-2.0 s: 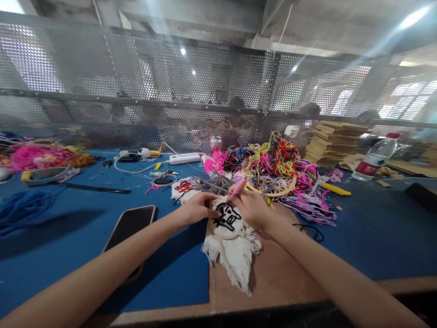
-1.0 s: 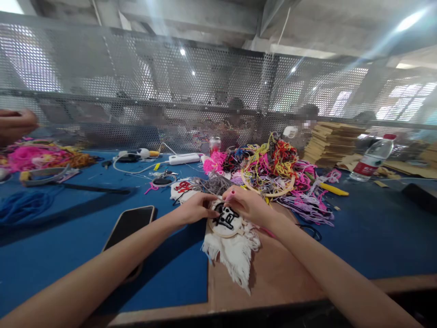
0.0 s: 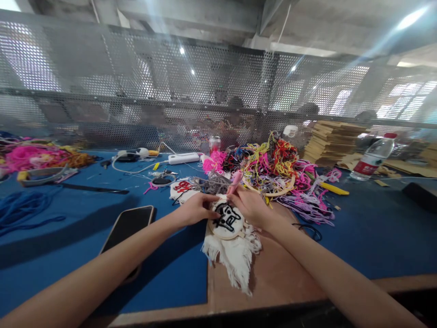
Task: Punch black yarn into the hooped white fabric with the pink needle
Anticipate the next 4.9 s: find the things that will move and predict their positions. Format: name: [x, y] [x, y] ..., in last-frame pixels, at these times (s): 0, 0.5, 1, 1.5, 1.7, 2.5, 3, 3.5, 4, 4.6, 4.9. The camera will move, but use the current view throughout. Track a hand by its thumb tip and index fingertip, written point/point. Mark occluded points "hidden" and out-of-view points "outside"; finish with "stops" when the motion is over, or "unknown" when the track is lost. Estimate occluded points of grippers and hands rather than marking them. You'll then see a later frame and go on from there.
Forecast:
pink punch needle: [235, 183] [235, 182] [231, 186] [224, 200] [229, 187] [237, 180] [234, 184] [226, 193] [232, 189] [230, 197] [230, 196]
left hand: [221, 216]/[223, 204] [221, 216]/[223, 202] [221, 216]/[223, 205] [221, 217]/[222, 212] [222, 217]/[226, 206] [222, 217]/[224, 203] [222, 217]/[224, 203] [222, 217]/[225, 209] [224, 219]/[219, 205] [224, 224]/[227, 198] [224, 206]/[225, 200]
right hand: [229, 195]/[229, 196] [231, 194]/[230, 196] [227, 198]/[229, 200] [224, 208]/[229, 208] [226, 200]/[229, 201] [232, 192]/[231, 194] [230, 195]/[230, 195] [225, 205]/[228, 205] [227, 198]/[228, 197] [226, 202]/[222, 201] [226, 203]/[222, 203]

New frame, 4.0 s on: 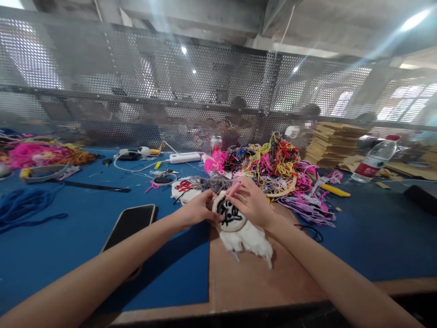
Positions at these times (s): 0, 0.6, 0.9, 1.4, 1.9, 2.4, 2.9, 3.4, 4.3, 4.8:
left hand: [225, 218]/[221, 204] [225, 223]/[229, 197] [226, 205]/[226, 200] [226, 207]/[227, 199] [225, 208]/[225, 200] [225, 208]/[226, 200] [225, 208]/[225, 200] [225, 208]/[228, 198] stops
right hand: [229, 198]/[230, 197] [228, 202]/[224, 201] [227, 203]/[223, 203] [229, 198]/[226, 200] [230, 197]/[227, 198] [232, 196]/[228, 198] [233, 196]/[229, 198] [229, 200]/[229, 201] [232, 197]/[230, 199] [233, 196]/[232, 197]

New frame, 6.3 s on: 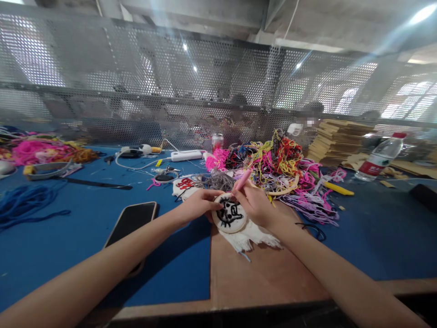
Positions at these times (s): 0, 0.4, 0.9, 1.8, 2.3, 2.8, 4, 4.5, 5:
pink punch needle: [241, 181] [238, 185] [234, 188] [232, 192] [238, 186] [242, 183] [232, 195] [236, 188] [240, 184]
right hand: [235, 190]/[233, 191] [232, 194]/[231, 194] [229, 196]/[230, 198] [227, 201]/[230, 200] [231, 195]/[231, 197] [234, 191]/[233, 192] [229, 202]/[229, 202] [231, 197]/[229, 198] [235, 193]/[232, 194]

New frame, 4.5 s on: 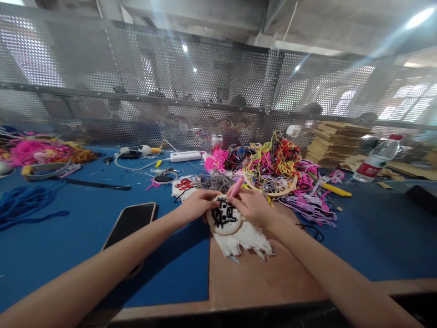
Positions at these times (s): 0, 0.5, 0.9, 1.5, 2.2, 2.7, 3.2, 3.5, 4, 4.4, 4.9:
pink punch needle: [235, 189] [239, 185] [233, 190] [232, 195] [231, 194] [239, 182] [230, 198] [231, 191] [237, 183] [233, 189] [229, 192]

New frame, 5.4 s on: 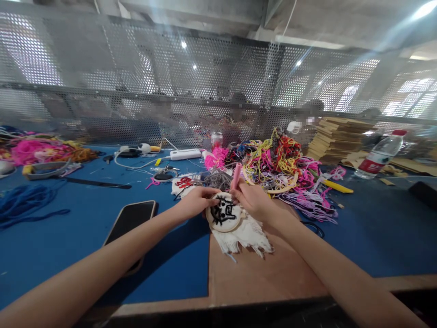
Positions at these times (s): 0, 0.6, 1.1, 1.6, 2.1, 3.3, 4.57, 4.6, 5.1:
pink punch needle: [236, 177] [230, 187] [231, 189] [232, 182] [238, 176] [231, 189] [228, 201] [228, 200] [233, 191]
left hand: [221, 202]/[226, 196] [222, 202]/[226, 194] [222, 202]/[228, 196] [221, 201]/[225, 197] [221, 202]/[225, 197] [226, 218]/[225, 205] [225, 220]/[229, 204] [225, 220]/[229, 203] [225, 207]/[230, 193]
right hand: [232, 190]/[233, 190] [230, 198]/[228, 197] [230, 201]/[232, 201] [230, 196]/[231, 196] [234, 187]/[233, 191] [230, 195]/[233, 197] [224, 206]/[226, 208] [224, 205]/[226, 208] [227, 198]/[224, 200]

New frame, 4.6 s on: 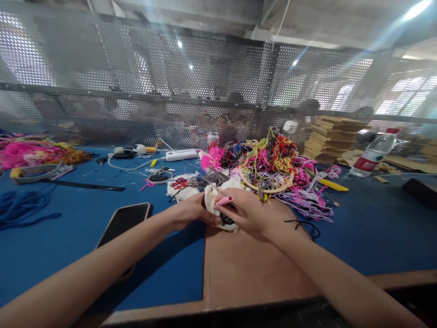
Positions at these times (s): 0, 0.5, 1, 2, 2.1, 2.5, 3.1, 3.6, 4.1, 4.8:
pink punch needle: [223, 201] [228, 192] [232, 187] [223, 201] [223, 201] [229, 189] [228, 189] [223, 200] [230, 187] [222, 199]
left hand: [220, 222]/[224, 204] [220, 209]/[225, 194] [219, 213]/[225, 196] [218, 216]/[225, 201] [218, 215]/[225, 201] [217, 215]/[222, 204] [217, 214]/[221, 204] stops
right hand: [219, 207]/[221, 209] [221, 200]/[219, 201] [223, 196]/[221, 196] [218, 209]/[219, 209] [219, 208]/[219, 209] [221, 200]/[220, 200] [220, 201]/[219, 202] [219, 209]/[220, 209] [223, 198]/[221, 199] [220, 208]/[224, 209]

